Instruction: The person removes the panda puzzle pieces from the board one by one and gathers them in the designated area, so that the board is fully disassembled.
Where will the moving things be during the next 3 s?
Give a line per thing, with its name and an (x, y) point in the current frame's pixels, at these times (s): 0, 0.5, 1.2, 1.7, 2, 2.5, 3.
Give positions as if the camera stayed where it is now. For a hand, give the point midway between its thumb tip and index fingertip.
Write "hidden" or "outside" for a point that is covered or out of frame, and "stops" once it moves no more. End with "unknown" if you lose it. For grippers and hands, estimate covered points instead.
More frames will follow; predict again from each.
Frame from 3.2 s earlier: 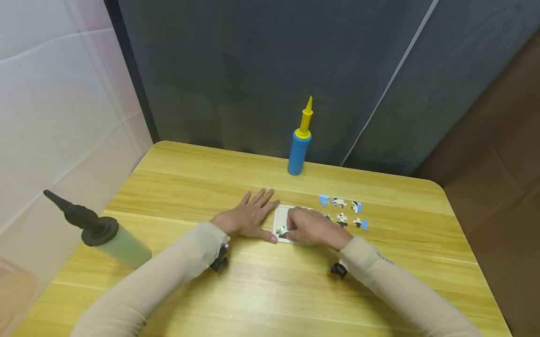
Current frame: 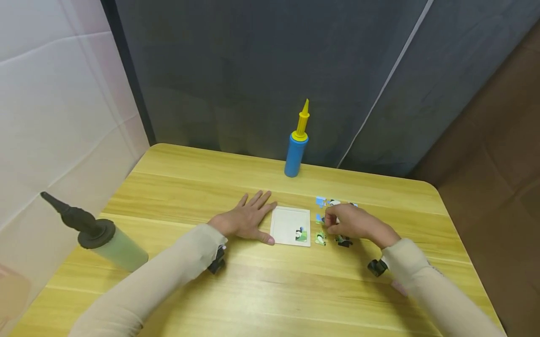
green and white panda corner puzzle piece: (301, 234) (301, 234) (301, 235) (299, 233) (310, 228) (350, 230) hidden
right hand: (316, 228) (294, 230) (289, 233) (289, 229) (299, 223) (339, 223) unknown

